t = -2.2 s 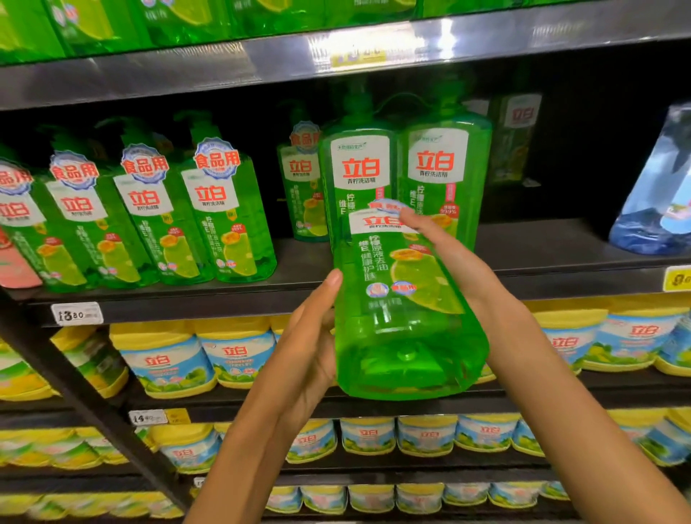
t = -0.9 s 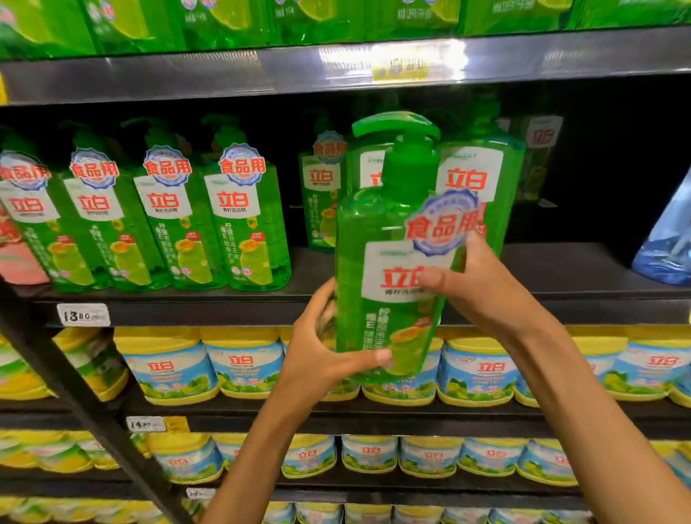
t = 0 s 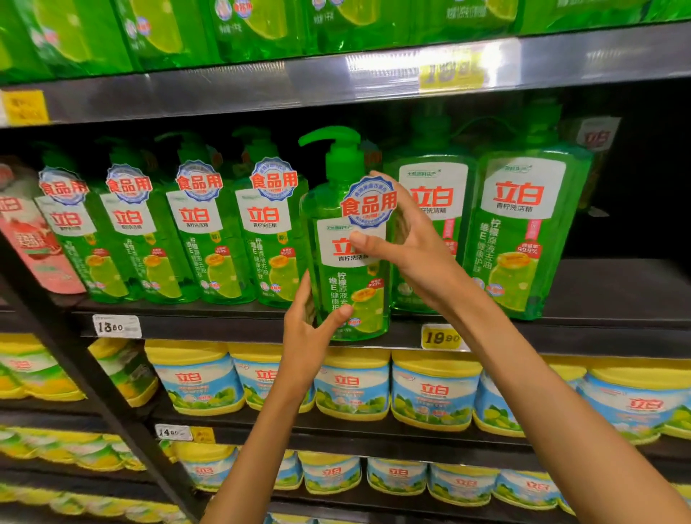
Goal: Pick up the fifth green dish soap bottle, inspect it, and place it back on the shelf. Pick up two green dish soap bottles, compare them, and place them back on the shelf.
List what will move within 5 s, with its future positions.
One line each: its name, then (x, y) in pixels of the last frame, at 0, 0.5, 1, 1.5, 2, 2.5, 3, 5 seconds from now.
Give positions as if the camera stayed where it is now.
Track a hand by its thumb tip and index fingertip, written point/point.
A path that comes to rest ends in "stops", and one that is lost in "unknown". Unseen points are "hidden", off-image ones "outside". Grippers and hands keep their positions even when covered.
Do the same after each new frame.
green dish soap pump bottle with round blue tag: (348, 254) (343, 241) (344, 230) stops
large green dish soap bottle with cap: (430, 221) (430, 221) (430, 221) (430, 221) (426, 214) (439, 221) (458, 223) (482, 316)
large green dish soap bottle with pump: (520, 221) (520, 221) (520, 221) (520, 221) (520, 221) (520, 221) (535, 219) (600, 331)
left hand: (354, 305)/(317, 270) (351, 285)/(298, 250) (371, 277)/(310, 260) (401, 272)/(357, 243) (434, 273)/(384, 234) (449, 269)/(387, 233) (473, 264)/(398, 232) (448, 326)/(446, 298)
right hand: (349, 242)/(366, 181) (341, 222)/(374, 180) (337, 239)/(384, 176) (419, 154)/(470, 155) (411, 180)/(458, 154) (444, 190)/(470, 147) (524, 217)/(543, 202) (684, 277)/(588, 279)

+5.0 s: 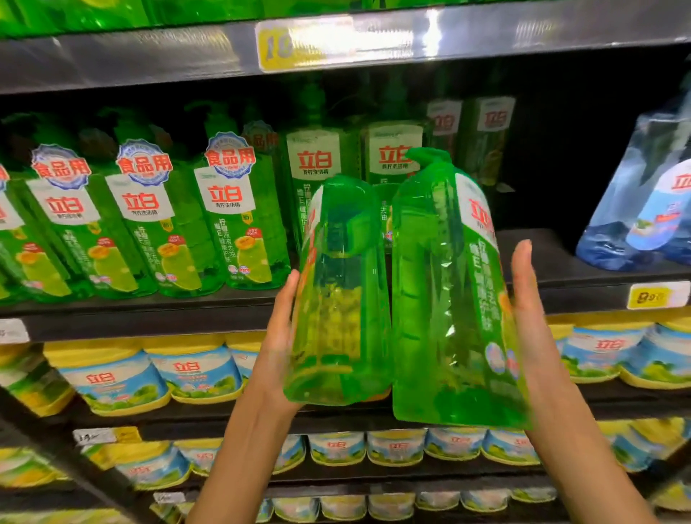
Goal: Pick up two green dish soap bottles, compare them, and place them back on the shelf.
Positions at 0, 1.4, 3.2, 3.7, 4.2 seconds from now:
large green dish soap bottle with cap: (340, 292) (321, 215) hidden hidden (370, 315)
large green dish soap bottle with pump: (453, 297) (519, 220) hidden hidden (510, 306)
left hand: (326, 304)/(323, 277) (335, 288)/(266, 238) unknown
right hand: (510, 244)/(443, 251) (479, 240)/(544, 212) unknown

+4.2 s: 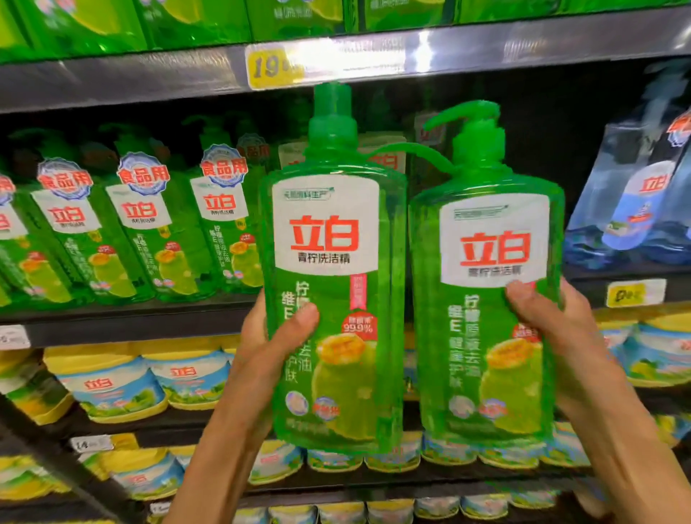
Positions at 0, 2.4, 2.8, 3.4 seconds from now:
large green dish soap bottle with cap: (337, 297) hidden hidden (336, 322)
large green dish soap bottle with pump: (488, 303) hidden hidden (471, 312)

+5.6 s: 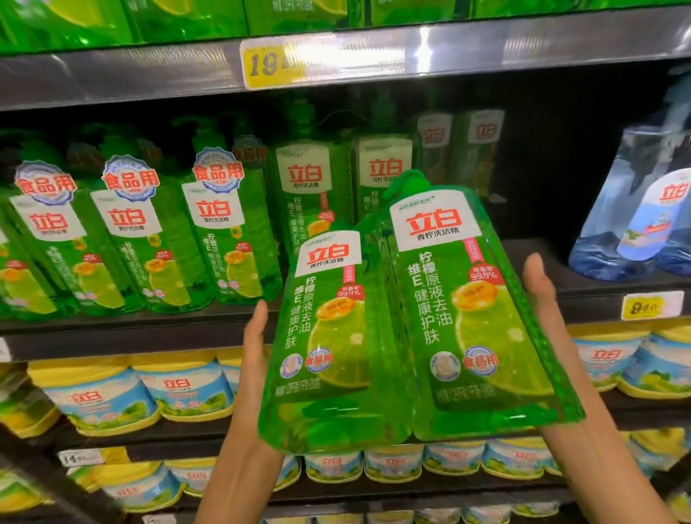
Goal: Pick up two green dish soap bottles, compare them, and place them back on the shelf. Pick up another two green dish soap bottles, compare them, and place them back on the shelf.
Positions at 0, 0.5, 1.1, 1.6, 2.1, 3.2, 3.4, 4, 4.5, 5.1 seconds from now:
large green dish soap bottle with cap: hidden hidden (355, 264) (384, 219) (434, 203) (476, 196) (479, 197) (481, 201) (477, 197) (477, 197)
large green dish soap bottle with pump: hidden hidden (477, 268) (485, 220) (511, 204) (553, 202) (559, 202) stops
large green dish soap bottle with pump: (308, 186) (308, 186) (308, 186) (308, 186) (308, 186) (308, 186) (308, 186) (308, 186) (308, 186) (316, 208)
large green dish soap bottle with cap: (383, 173) (383, 173) (383, 173) (383, 173) (383, 173) (383, 173) (383, 173) (383, 173) (383, 173) (383, 195)

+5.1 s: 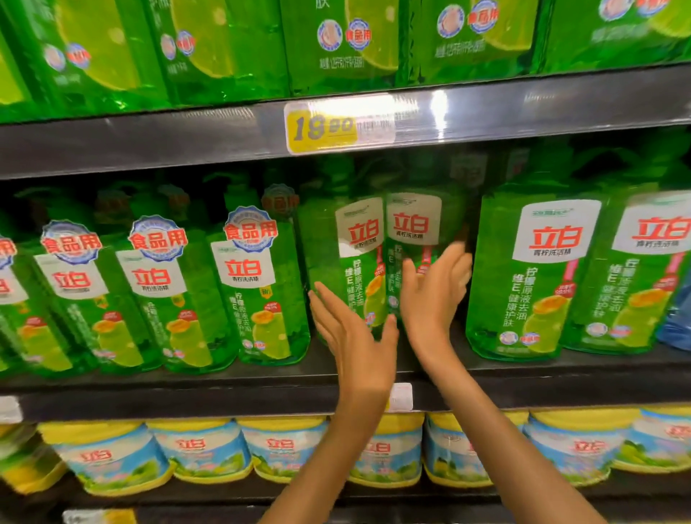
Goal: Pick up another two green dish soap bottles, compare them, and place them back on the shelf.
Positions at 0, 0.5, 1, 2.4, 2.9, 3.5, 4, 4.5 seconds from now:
large green dish soap bottle with pump: (345, 254) (339, 262) (347, 268) hidden hidden outside (302, 445) (380, 444)
large green dish soap bottle with cap: (419, 243) (422, 247) (444, 285) hidden hidden (580, 519) (630, 396) (523, 387)
left hand: (388, 311)/(315, 281) (369, 319)/(305, 294) (380, 321)/(317, 312) unknown
right hand: (409, 258)/(460, 239) (390, 266)/(449, 248) (412, 313)/(487, 264) unknown

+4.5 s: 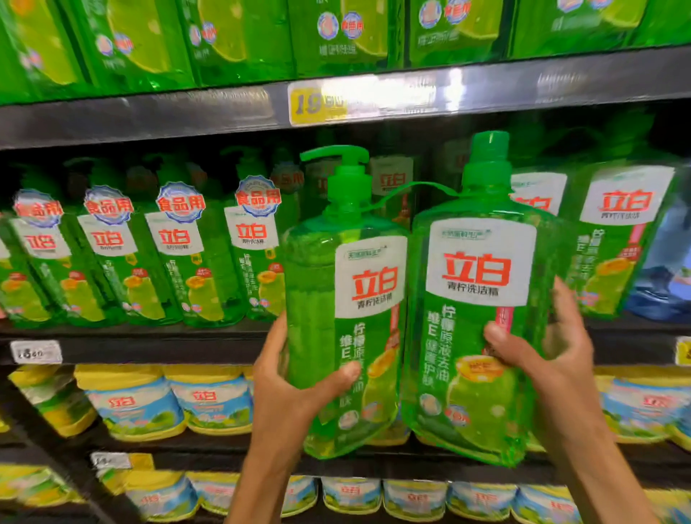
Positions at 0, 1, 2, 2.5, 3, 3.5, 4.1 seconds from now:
large green dish soap bottle with pump: (345, 324) (343, 270) (342, 246) (340, 242) (347, 243) (336, 240) (339, 238)
large green dish soap bottle with cap: (477, 319) (436, 246) (437, 245) (429, 244) (424, 245) (415, 239) (416, 234)
left hand: (362, 379)/(326, 307) (344, 292)/(307, 259) (352, 277)/(295, 240) (330, 273)/(298, 247) (381, 159)/(329, 176) (370, 183)/(321, 196) (367, 175)/(327, 195)
right hand: (483, 345)/(531, 258) (421, 264)/(484, 207) (432, 260)/(484, 229) (437, 261)/(472, 238) (387, 165)/(453, 187) (396, 200)/(448, 201) (404, 199)/(441, 165)

